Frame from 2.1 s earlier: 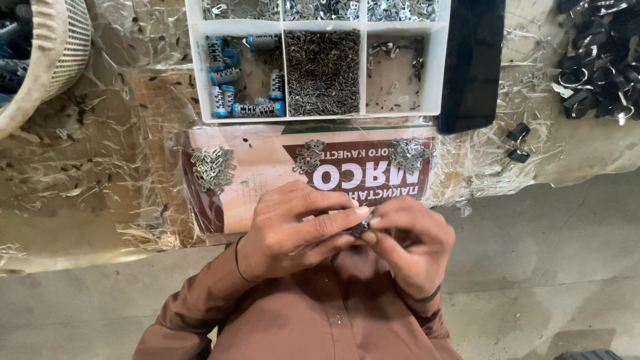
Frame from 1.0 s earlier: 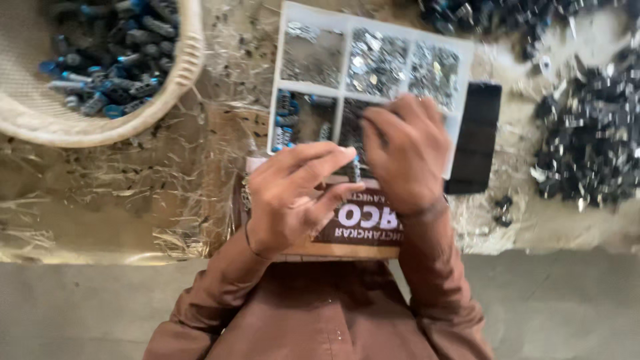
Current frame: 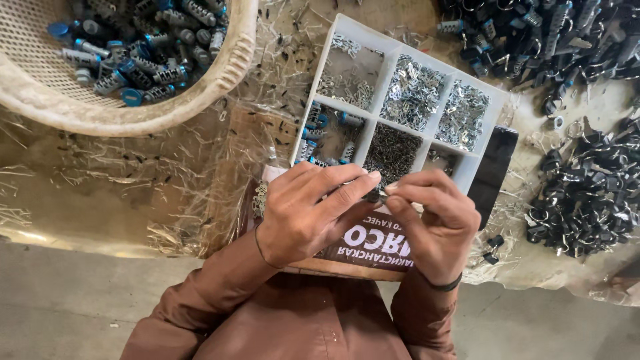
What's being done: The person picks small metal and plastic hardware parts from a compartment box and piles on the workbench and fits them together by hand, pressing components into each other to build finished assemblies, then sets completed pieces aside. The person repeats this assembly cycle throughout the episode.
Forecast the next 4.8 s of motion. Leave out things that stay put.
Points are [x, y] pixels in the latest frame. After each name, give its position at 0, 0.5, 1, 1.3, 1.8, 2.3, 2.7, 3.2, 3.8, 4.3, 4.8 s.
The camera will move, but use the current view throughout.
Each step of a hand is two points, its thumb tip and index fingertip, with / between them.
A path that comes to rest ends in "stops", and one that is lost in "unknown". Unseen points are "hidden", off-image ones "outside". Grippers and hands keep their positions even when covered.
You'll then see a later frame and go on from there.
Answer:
grey lock cylinder with blue cap: [374, 193] [374, 197] [374, 194] [372, 203] [359, 242] [379, 316] [381, 309] [381, 304] [375, 303] [318, 254] [356, 275]
left hand: [368, 205]/[374, 173] [356, 213]/[375, 179] [354, 216]/[377, 188] [369, 213]/[371, 190] [366, 258]/[357, 228] [375, 332]/[392, 320] [373, 320]/[383, 297] [373, 314]/[383, 291] [367, 312]/[377, 289] [323, 269]/[313, 238] [353, 287]/[354, 260]
right hand: [390, 200]/[396, 191] [388, 206]/[389, 190] [380, 207]/[386, 193] [431, 271]/[435, 227] [408, 316]/[384, 293] [370, 326]/[379, 302] [392, 312]/[377, 293] [387, 307]/[380, 284] [382, 313]/[379, 286] [313, 269]/[352, 230] [346, 274]/[347, 269]

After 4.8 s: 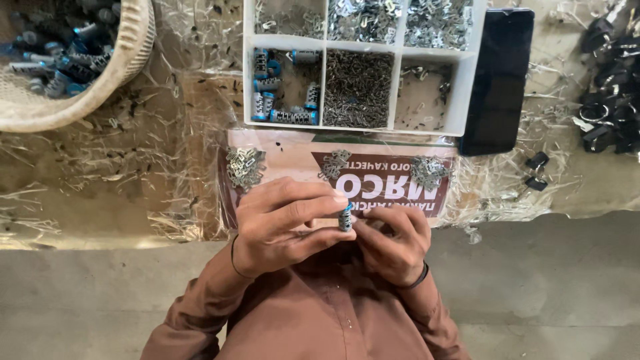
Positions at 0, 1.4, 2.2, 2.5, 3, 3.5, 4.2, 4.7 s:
grey lock cylinder with blue cap: [345, 217] [366, 240] [363, 224] [371, 225] [370, 235] [367, 235] [371, 234] [364, 225]
left hand: [347, 232]/[336, 200] [362, 251]/[365, 223] [360, 240]/[358, 206] [366, 242]/[368, 209] [365, 250]/[368, 218] [361, 252]/[363, 217] [363, 251]/[369, 212] [361, 247]/[363, 205]
right hand: [360, 227]/[355, 219] [374, 245]/[372, 226] [386, 236]/[436, 208] [400, 245]/[407, 244] [384, 241]/[387, 237] [395, 249]/[393, 240] [376, 260]/[380, 256] [391, 241]/[398, 238]

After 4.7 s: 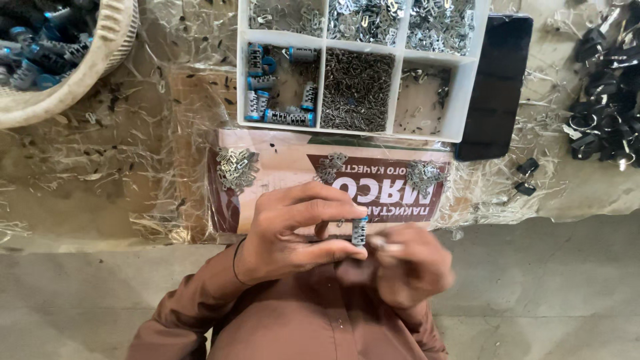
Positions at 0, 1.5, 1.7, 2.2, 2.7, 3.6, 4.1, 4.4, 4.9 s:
grey lock cylinder with blue cap: [359, 231] [212, 219] [238, 220] [224, 218] [272, 232] [317, 232] [348, 234] [348, 209] [377, 203]
pair of black-headed keys: [526, 177] [526, 177] [526, 177] [526, 177] [526, 177] [526, 177] [526, 177] [532, 176] [407, 210]
left hand: [356, 253]/[359, 212] [227, 238]/[197, 206] [248, 236]/[226, 206] [238, 234]/[208, 202] [281, 250]/[263, 217] [314, 246]/[313, 213] [326, 247]/[342, 226] [332, 212]/[343, 196] [361, 208]/[380, 193]
right hand: [385, 245]/[391, 243] [278, 227]/[270, 208] [293, 229]/[281, 222] [272, 233]/[264, 197] [323, 248]/[325, 241] [336, 238]/[338, 236] [373, 270]/[375, 246] [520, 167]/[551, 159] [405, 217]/[419, 198]

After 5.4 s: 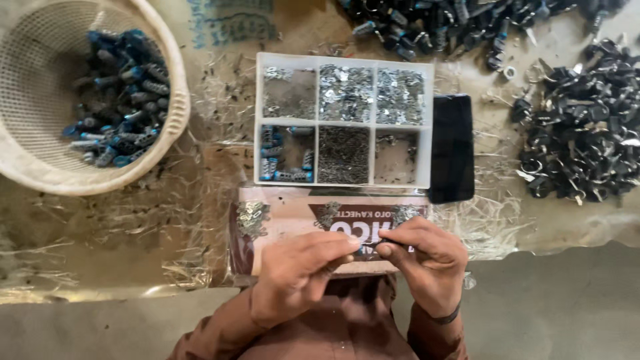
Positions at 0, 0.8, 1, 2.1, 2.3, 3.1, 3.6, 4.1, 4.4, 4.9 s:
pair of black-headed keys: [384, 243] [369, 246] [371, 248] hidden hidden hidden hidden hidden hidden hidden
grey lock cylinder with blue cap: hidden hidden hidden hidden hidden hidden hidden [302, 140] [355, 208] [353, 186]
left hand: [340, 256]/[352, 243] [339, 254]/[332, 235] [342, 258]/[343, 244] [297, 254]/[279, 229] [287, 253]/[268, 229] [272, 148]/[271, 145] [269, 145]/[269, 145] [295, 154]/[281, 144] [354, 231]/[358, 199] [345, 209]/[356, 167]
right hand: [379, 247]/[385, 232] [360, 253]/[360, 237] [365, 254]/[363, 242] [333, 280]/[340, 260] [324, 269]/[341, 238] [333, 231]/[342, 203] [317, 241]/[319, 222] [362, 212]/[376, 196] [360, 205]/[361, 191] [356, 193]/[365, 172]

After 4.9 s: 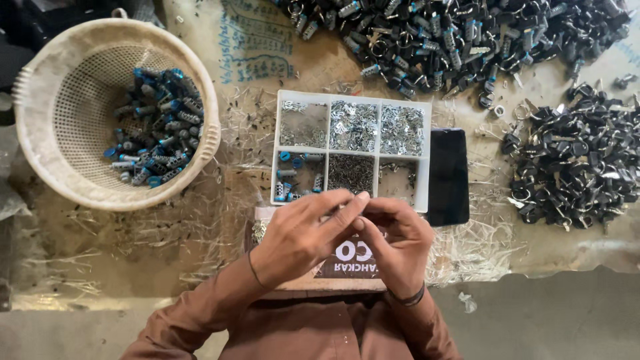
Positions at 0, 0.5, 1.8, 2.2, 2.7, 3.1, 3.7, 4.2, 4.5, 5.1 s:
grey lock cylinder with blue cap: [359, 211] [344, 176] [338, 178] [335, 176] [338, 181] [336, 177] [336, 178] [336, 181] [338, 182] [332, 169]
left hand: [352, 232]/[362, 195] [344, 193]/[344, 156] [339, 193]/[335, 165] [338, 190]/[331, 162] [334, 192]/[336, 168] [338, 194]/[335, 164] [335, 194]/[330, 162] [336, 197]/[331, 168] [339, 199]/[334, 168] [334, 182]/[331, 151]
right hand: [361, 217]/[369, 199] [369, 169]/[370, 157] [352, 168]/[346, 160] [358, 166]/[359, 161] [353, 188]/[353, 181] [352, 178]/[347, 166] [356, 189]/[355, 184] [353, 189]/[354, 188] [362, 192]/[361, 176] [351, 166]/[352, 152]

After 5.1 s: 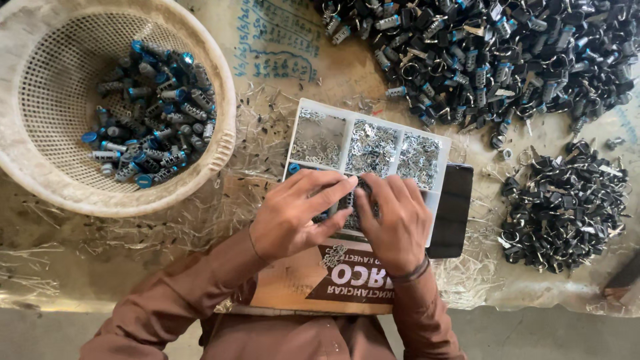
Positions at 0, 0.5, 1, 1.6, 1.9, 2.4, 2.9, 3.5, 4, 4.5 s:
left hand: [346, 211]/[350, 180] [345, 210]/[347, 181] [344, 215]/[350, 187] [343, 212]/[352, 190] [344, 214]/[353, 192] [344, 214]/[350, 188] [344, 215]/[351, 189] [346, 212]/[352, 192] [345, 214]/[350, 189] [347, 216]/[346, 193]
right hand: [361, 192]/[366, 179] [367, 194]/[372, 185] [367, 206]/[369, 199] [356, 205]/[360, 203] [375, 205]/[383, 199] [365, 198]/[368, 190] [369, 201]/[373, 202] [362, 202]/[364, 200] [366, 204]/[368, 198] [361, 205]/[360, 202]

